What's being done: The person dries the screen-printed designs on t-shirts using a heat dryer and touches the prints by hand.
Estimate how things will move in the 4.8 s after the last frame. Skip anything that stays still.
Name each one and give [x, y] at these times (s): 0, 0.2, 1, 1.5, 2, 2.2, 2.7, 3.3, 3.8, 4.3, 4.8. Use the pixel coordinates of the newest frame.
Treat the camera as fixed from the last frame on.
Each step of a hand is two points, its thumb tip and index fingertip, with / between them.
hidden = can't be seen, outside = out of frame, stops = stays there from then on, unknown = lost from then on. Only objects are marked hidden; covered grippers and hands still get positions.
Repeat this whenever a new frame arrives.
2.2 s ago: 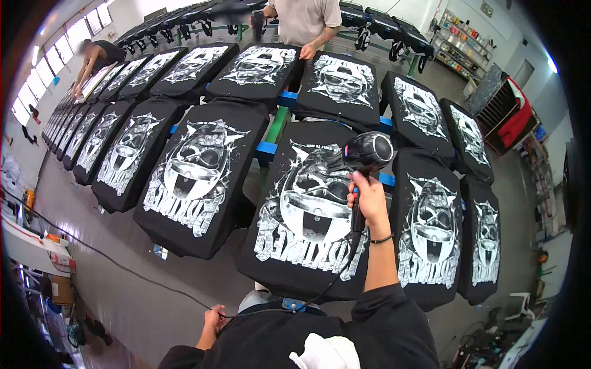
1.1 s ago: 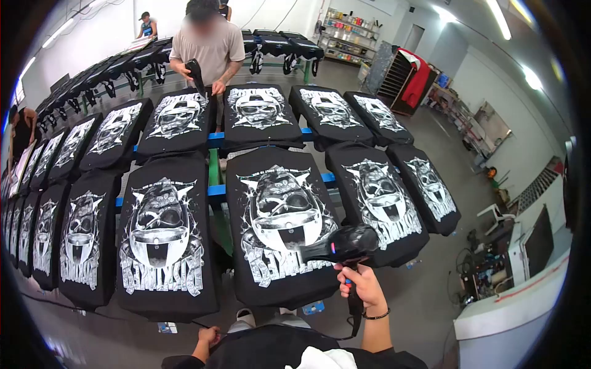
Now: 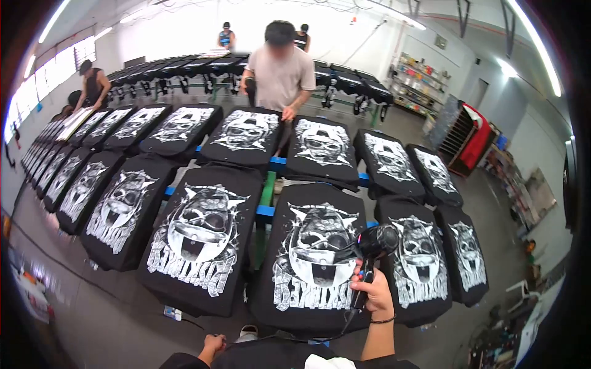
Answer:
black hair dryer: [373, 244] [372, 227] [349, 245] [244, 263] [194, 243] [188, 227] [224, 204] [221, 203] [201, 220] [171, 235] [161, 243]
left hand: [225, 337]/[224, 341] [224, 346]/[224, 350] [219, 348]/[221, 353] [171, 352]/[183, 361] [115, 314]/[122, 312] unknown
right hand: [353, 285]/[357, 266] [360, 263]/[358, 243] [335, 281]/[337, 270] [239, 296]/[241, 282] [195, 276]/[195, 264] [190, 261]/[192, 249] [223, 236]/[223, 226] [219, 246]/[219, 231] [200, 262]/[201, 246] [169, 276]/[174, 262] [161, 279]/[166, 264]

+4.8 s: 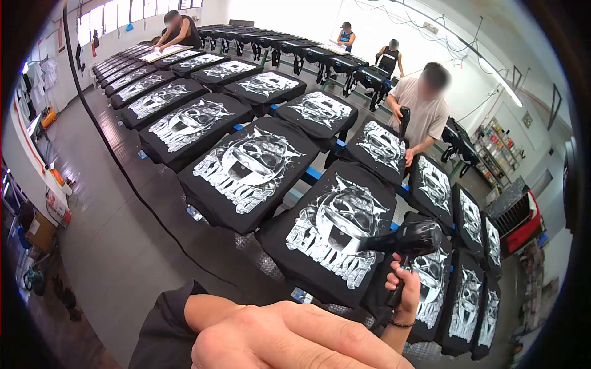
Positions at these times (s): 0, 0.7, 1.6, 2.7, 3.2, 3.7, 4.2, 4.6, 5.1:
black hair dryer: [411, 241] [412, 219] [409, 210] [409, 227] [408, 233] [400, 235] [408, 248] [417, 232] [430, 235]
right hand: [399, 270]/[398, 258] [405, 248]/[402, 238] [410, 223]/[400, 229] [404, 250]/[398, 247] [401, 257]/[395, 251] [386, 254]/[382, 249] [391, 264]/[389, 262] [403, 251]/[400, 255] [418, 251]/[413, 250]

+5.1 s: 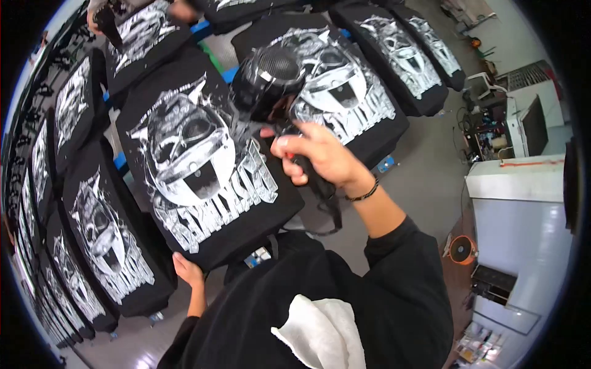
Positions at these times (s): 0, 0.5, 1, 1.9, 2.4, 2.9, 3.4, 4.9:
black hair dryer: [270, 87] [364, 128] [423, 114] [423, 72] [397, 102] [302, 124] [251, 130] [199, 97]
right hand: [281, 141]/[272, 141] [345, 93]/[349, 110] [417, 86]/[405, 95] [437, 86]/[420, 79] [422, 132]/[393, 138] [337, 159]/[319, 164] [285, 158]/[273, 163] [230, 141]/[224, 148]

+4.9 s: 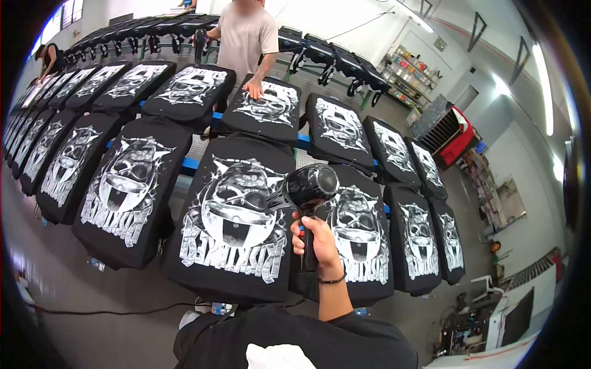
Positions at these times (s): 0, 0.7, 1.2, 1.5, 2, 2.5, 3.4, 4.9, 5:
black hair dryer: [307, 188] [292, 200] [274, 230] [259, 235] [259, 235] [317, 236] [283, 218] [245, 126] [252, 126]
left hand: [217, 2]/outside outside [129, 4]/outside [57, 41]/[75, 19] [26, 187]/[29, 160] [151, 252]/[151, 249] [160, 261]/[162, 253] [158, 258]/[157, 256] [158, 257]/[157, 256]
right hand: [305, 218]/[296, 219] [302, 229]/[284, 227] [276, 265]/[258, 257] [256, 273]/[244, 264] [268, 266]/[249, 260] [324, 262]/[308, 255] [282, 247]/[272, 244] [241, 144]/[234, 147] [247, 144]/[241, 147]

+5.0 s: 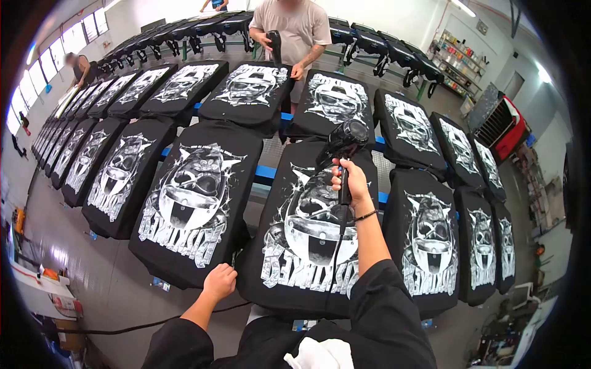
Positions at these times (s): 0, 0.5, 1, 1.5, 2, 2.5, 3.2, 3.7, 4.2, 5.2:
black hair dryer: [347, 139] [400, 163] [413, 179] [405, 177] [398, 182] [345, 214] [340, 245] [354, 255] [365, 284] [265, 330]
left hand: [235, 278]/[233, 278] [235, 279]/[235, 278] [235, 279]/[235, 279] [235, 279]/[235, 278] [235, 279]/[234, 278] [234, 280]/[232, 278] [234, 281]/[232, 277] [235, 280]/[233, 278] [235, 281]/[234, 278] outside/[204, 366]
right hand: [342, 160]/[335, 162] [396, 179]/[387, 179] [407, 193]/[398, 192] [401, 193]/[392, 193] [393, 204]/[384, 202] [356, 239]/[343, 241] [357, 263]/[354, 278] [364, 277]/[353, 285] [378, 306]/[367, 314] [282, 347]/[264, 341]

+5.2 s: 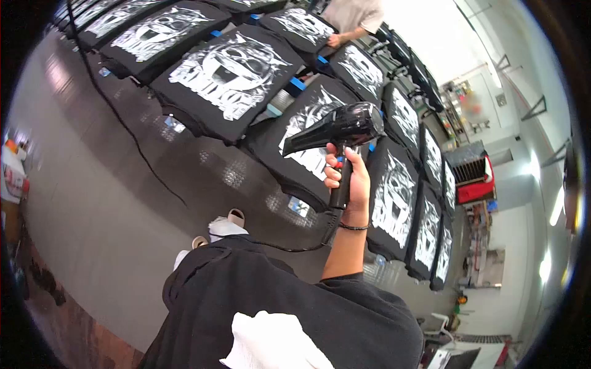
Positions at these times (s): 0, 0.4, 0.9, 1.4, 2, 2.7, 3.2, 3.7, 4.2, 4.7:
black hair dryer: [346, 127] [328, 89] [306, 59] [275, 57] [244, 67] [323, 82] [383, 123] [373, 128] [331, 99] [302, 111]
left hand: [212, 212]/[211, 204] [218, 207]/[212, 206] [193, 200]/[190, 202] [30, 243]/[29, 236] [157, 311]/[157, 311] [152, 277]/[155, 278] [182, 277]/[182, 278] [196, 253]/[196, 254] [217, 293]/[215, 294] [228, 316]/[227, 316]
right hand: [350, 149]/[331, 146] [333, 113]/[314, 112] [315, 78]/[298, 80] [278, 80]/[261, 83] [250, 86]/[232, 89] [330, 101]/[313, 101] [384, 138]/[372, 135] [376, 144]/[363, 141] [339, 109]/[324, 113] [321, 123]/[302, 132]

